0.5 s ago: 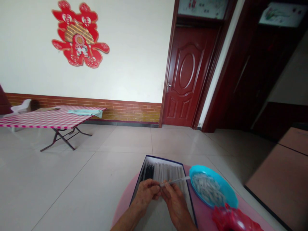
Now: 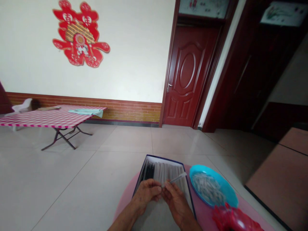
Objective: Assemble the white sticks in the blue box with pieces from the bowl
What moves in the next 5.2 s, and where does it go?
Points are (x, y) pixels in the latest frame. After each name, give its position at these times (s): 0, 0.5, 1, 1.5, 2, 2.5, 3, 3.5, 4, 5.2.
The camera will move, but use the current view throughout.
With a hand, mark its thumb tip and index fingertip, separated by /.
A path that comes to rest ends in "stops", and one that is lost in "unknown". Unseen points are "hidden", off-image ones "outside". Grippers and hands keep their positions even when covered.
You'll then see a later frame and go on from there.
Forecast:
translucent white pen barrel: (173, 179) (171, 183) (156, 208) outside hidden hidden hidden hidden hidden hidden
translucent white pen barrel: hidden hidden hidden hidden hidden hidden hidden (159, 182) (159, 176) (147, 164)
left hand: (162, 189)/(161, 188) (159, 193)/(161, 193) (146, 203)/(148, 207) unknown
right hand: (166, 183)/(166, 185) (164, 184)/(164, 186) (160, 219)/(160, 228) outside outside outside (171, 194)/(170, 188) (167, 195)/(164, 194) (164, 186)/(161, 188) (153, 186)/(146, 183)

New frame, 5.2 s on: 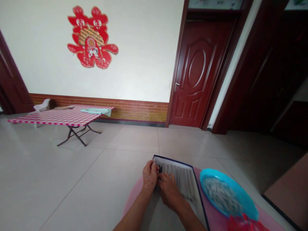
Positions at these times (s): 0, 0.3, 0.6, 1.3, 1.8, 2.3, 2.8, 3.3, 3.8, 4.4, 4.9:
translucent white pen barrel: (154, 165) (154, 165) (155, 165) (156, 165) (161, 168) (164, 170) (167, 170) (168, 169) (166, 169) (167, 170) (167, 173)
thin black pen refill: hidden hidden hidden (160, 168) (176, 164) (176, 167) (172, 168) hidden hidden hidden hidden
left hand: (155, 161)/(156, 164) (156, 163)/(157, 163) (158, 164)/(158, 161) (158, 165)/(159, 163) (163, 170)/(165, 166) (164, 172)/(167, 168) (167, 173)/(170, 167) (167, 173)/(170, 167) (166, 173)/(169, 167) (168, 174)/(169, 171) (168, 176)/(169, 173)
right hand: (160, 188)/(153, 185) (158, 185)/(153, 183) (156, 182)/(151, 178) (162, 181)/(157, 178) (192, 164)/(192, 164) (189, 164)/(189, 164) (175, 166)/(175, 165) (173, 167)/(170, 171) (177, 165)/(172, 167) (230, 193)/(225, 192) (220, 197)/(217, 195)

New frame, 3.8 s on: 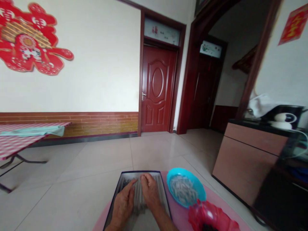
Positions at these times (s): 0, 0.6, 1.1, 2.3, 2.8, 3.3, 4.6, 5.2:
translucent white pen barrel: (134, 182) (135, 184) (135, 187) (136, 189) (137, 189) (136, 192) (137, 193) (128, 197)
left hand: (134, 187)/(137, 180) (135, 188)/(138, 184) (136, 190)/(138, 186) (138, 191)/(139, 188) (138, 191)/(139, 185) (138, 191)/(139, 190) (140, 194)/(143, 191) (141, 194)/(145, 192)
right hand: (143, 175)/(140, 179) (188, 185)/(185, 185) (183, 191)/(181, 190) (205, 213)/(199, 214) outside/(204, 222) unknown

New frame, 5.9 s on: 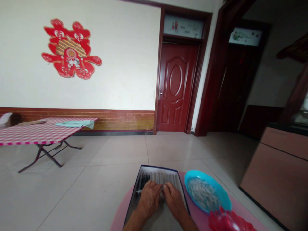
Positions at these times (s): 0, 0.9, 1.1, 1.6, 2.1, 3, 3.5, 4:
translucent white pen barrel: (148, 189) (149, 190) (149, 191) (149, 191) (150, 188) (150, 174) (148, 174) (155, 177)
left hand: (160, 189)/(164, 190) (160, 192)/(165, 192) (160, 192)/(164, 191) (161, 193)/(164, 193) (161, 191)/(164, 189) (148, 179)/(149, 173) (146, 179)/(146, 173) (152, 184)/(155, 178)

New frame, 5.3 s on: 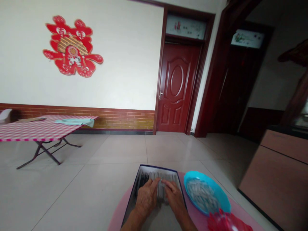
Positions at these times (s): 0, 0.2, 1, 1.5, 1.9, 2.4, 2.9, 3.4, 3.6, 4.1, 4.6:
translucent white pen barrel: (158, 182) (159, 184) (162, 188) (161, 189) (161, 191) (161, 191) (162, 192) (165, 189) stops
left hand: (155, 187)/(160, 179) (157, 190)/(163, 183) (160, 192)/(164, 187) (159, 192)/(161, 193) (160, 194)/(164, 188) (159, 195)/(163, 192) (158, 196)/(161, 198) (160, 193)/(163, 187) (161, 194)/(163, 185) (163, 189)/(167, 194) (162, 190)/(166, 198)
right hand: (164, 185)/(162, 181) (166, 184)/(164, 180) (165, 184)/(164, 179) (164, 185)/(163, 182) (164, 186)/(164, 184) (164, 187)/(164, 185) (164, 189)/(164, 188) (168, 182)/(164, 178) (168, 181)/(164, 177) (168, 180)/(164, 178) (166, 182)/(162, 181)

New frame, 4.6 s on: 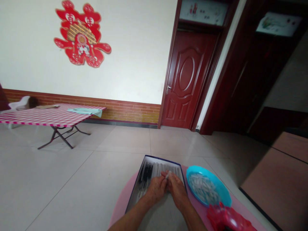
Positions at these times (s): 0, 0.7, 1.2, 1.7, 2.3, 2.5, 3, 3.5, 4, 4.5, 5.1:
translucent white pen barrel: (167, 176) (166, 177) (166, 176) (168, 179) (169, 216) (170, 222) hidden hidden hidden hidden hidden
left hand: (166, 179)/(169, 186) (165, 179)/(169, 177) (164, 179)/(168, 175) (166, 182)/(168, 182) (164, 215)/(167, 215) (163, 221)/(165, 219) outside (156, 182)/(157, 183) (148, 171)/(149, 170) (148, 174)/(149, 169) (148, 174)/(150, 168)
right hand: (170, 172)/(166, 171) (169, 173)/(164, 172) (169, 173)/(163, 172) (176, 172)/(170, 170) (179, 171)/(177, 170) (178, 171)/(175, 170) (174, 172)/(170, 171) (175, 175)/(172, 172) (157, 193)/(150, 182) (157, 193)/(150, 180) (157, 194)/(151, 183)

